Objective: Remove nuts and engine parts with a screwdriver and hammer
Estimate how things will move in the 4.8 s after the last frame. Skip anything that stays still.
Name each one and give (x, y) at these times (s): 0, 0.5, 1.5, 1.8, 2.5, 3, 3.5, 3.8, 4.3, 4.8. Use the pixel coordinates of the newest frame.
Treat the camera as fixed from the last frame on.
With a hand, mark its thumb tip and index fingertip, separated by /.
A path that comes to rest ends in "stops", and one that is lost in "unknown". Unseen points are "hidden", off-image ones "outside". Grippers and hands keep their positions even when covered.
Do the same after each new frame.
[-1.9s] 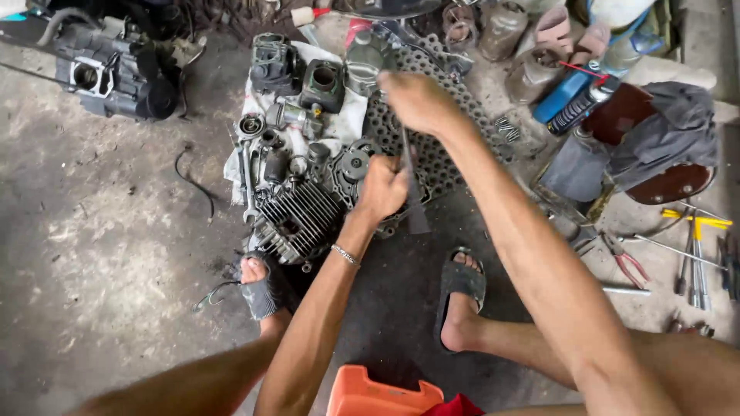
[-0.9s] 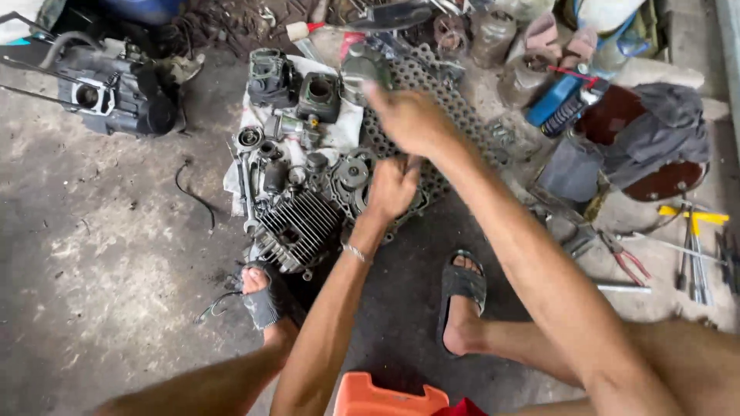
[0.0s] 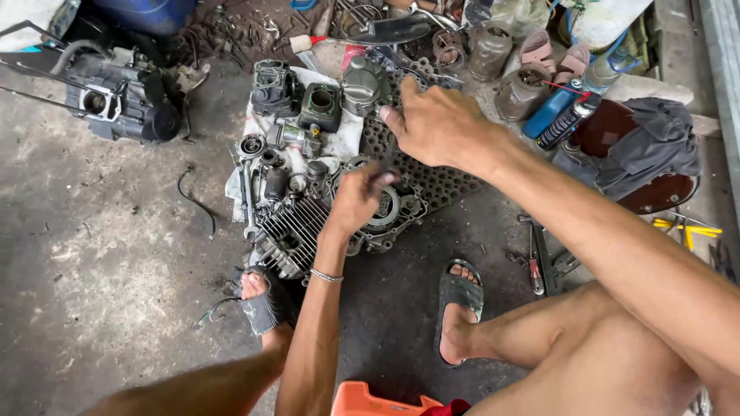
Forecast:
metal T-handle socket wrench: (392, 148) (363, 161) (395, 156) (364, 149) (393, 143) (401, 138) (398, 154) (392, 170) (400, 133) (405, 148)
left hand: (394, 184)/(395, 190) (373, 176)/(376, 176) (397, 180)/(397, 174) (383, 178)/(387, 181) (394, 182)/(400, 177) (399, 186)/(407, 178) (403, 191)/(410, 186) (398, 174)/(394, 168) (405, 141)/(404, 165) (418, 167)/(409, 185)
right hand: (382, 123)/(399, 112) (349, 157)/(361, 171) (370, 97)/(408, 130) (384, 117)/(407, 108) (393, 147)/(390, 142) (398, 147)/(403, 142) (375, 162)/(405, 142) (410, 143)/(368, 126) (339, 228)/(388, 227) (396, 137)/(416, 150)

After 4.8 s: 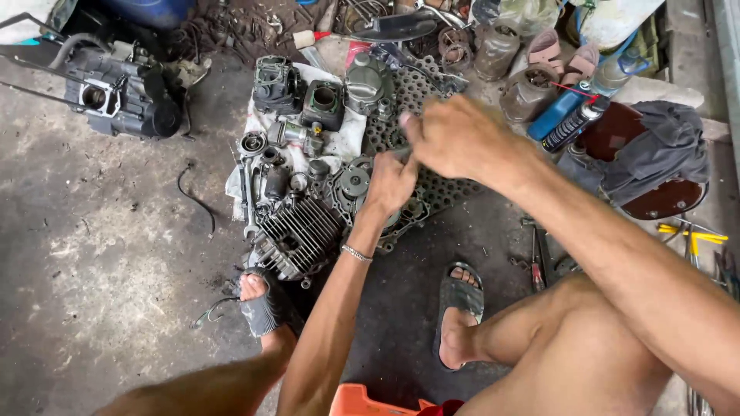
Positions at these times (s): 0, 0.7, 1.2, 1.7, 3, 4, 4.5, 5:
metal T-handle socket wrench: (407, 150) (398, 148) (397, 142) (399, 150) (365, 141) (381, 142) (379, 149) hidden
left hand: (420, 168)/(410, 187) (418, 161)/(412, 163) (417, 155)/(405, 181) (416, 150)/(394, 187) (385, 171)/(391, 181) (400, 170)/(404, 163) (392, 169)/(391, 175) (423, 145)/(416, 164)
right hand: (398, 140)/(418, 152) (393, 163)/(399, 162) (399, 154)/(407, 139) (388, 96)/(413, 103) (365, 154)/(368, 147) (368, 147)/(395, 134) (402, 141)/(362, 146) (322, 154)/(355, 156)

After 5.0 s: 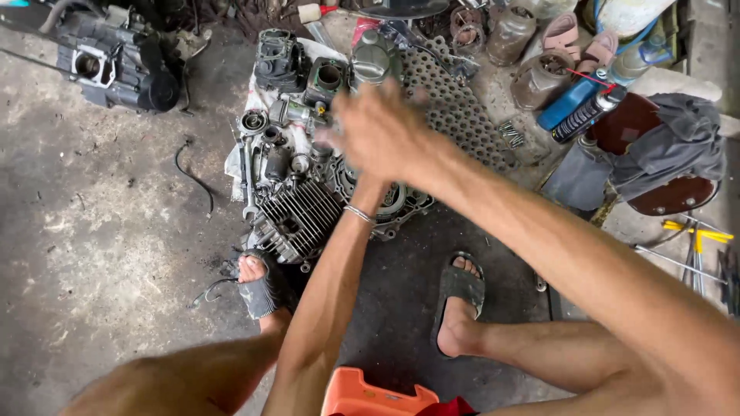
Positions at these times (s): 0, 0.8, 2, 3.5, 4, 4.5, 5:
metal T-handle socket wrench: hidden hidden (395, 123) hidden hidden (391, 113) (416, 115)
left hand: (436, 127)/(427, 148) (404, 135)/(396, 157) (405, 115)/(412, 148) (453, 150)/(434, 165) (434, 127)/(423, 142) (427, 136)/(424, 161) (423, 123)/(426, 156)
right hand: (331, 132)/(364, 136) (375, 101)/(381, 90) (444, 65)/(451, 56) (396, 89)/(390, 67) (379, 86)/(418, 104) (403, 108)/(402, 130) (419, 94)/(447, 105)

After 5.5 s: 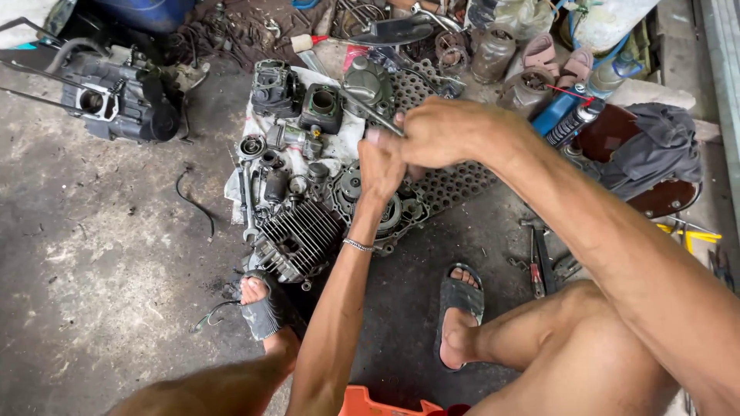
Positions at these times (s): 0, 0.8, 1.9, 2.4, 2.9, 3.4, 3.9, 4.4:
metal T-handle socket wrench: (393, 128) (405, 142) (361, 128) (388, 135) (378, 132) (381, 133) (371, 142) (387, 148)
left hand: (407, 150)/(405, 168) (413, 147)/(422, 161) (389, 147)/(392, 169) (403, 142)/(401, 166) (386, 128)/(397, 166) (415, 151)/(414, 174) (390, 164)/(394, 183) (411, 189)/(400, 208)
right hand: (394, 151)/(417, 168) (405, 113)/(434, 138) (332, 149)/(365, 151) (377, 116)/(429, 157) (400, 128)/(439, 156) (380, 126)/(400, 143) (381, 153)/(398, 148) (393, 161)/(411, 165)

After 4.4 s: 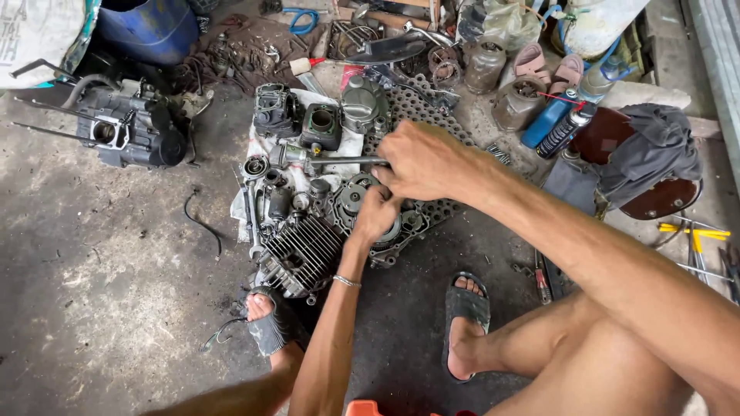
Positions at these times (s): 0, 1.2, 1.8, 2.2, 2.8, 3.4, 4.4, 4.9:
metal T-handle socket wrench: (377, 161) (394, 189) (374, 180) (374, 182) (370, 175) (370, 176) (410, 180) (408, 177)
left hand: (404, 199)/(394, 218) (395, 168)/(403, 195) (390, 169)/(399, 195) (383, 171)/(392, 195) (380, 166)/(389, 193) (379, 166)/(389, 194) (418, 167)/(423, 192) (399, 148)/(391, 156)
right hand: (381, 172)/(399, 176) (390, 258)/(408, 257) (381, 165)/(421, 165) (382, 177)/(414, 157) (385, 179)/(409, 151) (392, 179)/(410, 152) (406, 167)/(416, 164) (340, 181)/(352, 164)

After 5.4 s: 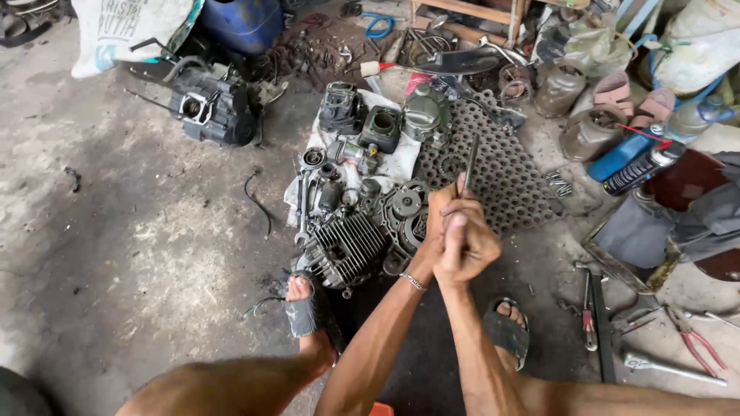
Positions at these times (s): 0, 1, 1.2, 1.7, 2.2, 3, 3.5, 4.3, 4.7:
metal T-handle socket wrench: (467, 191) (460, 203) (463, 205) (464, 202) (465, 199) (465, 208) (490, 230) (510, 242) (439, 191)
left hand: (467, 195)/(467, 199) (452, 191)/(462, 224) (458, 196)/(462, 225) (467, 195)/(472, 219) (469, 192)/(471, 217) (486, 210)/(482, 229) (499, 231)/(489, 239) (497, 228)/(489, 249) (458, 204)/(452, 225)
right hand: (453, 216)/(436, 243) (455, 240)/(435, 250) (553, 236)/(511, 232) (386, 202)/(416, 207) (538, 240)/(480, 232) (391, 254)/(389, 238) (470, 137)/(461, 154) (414, 167)/(421, 175) (448, 224)/(446, 180)

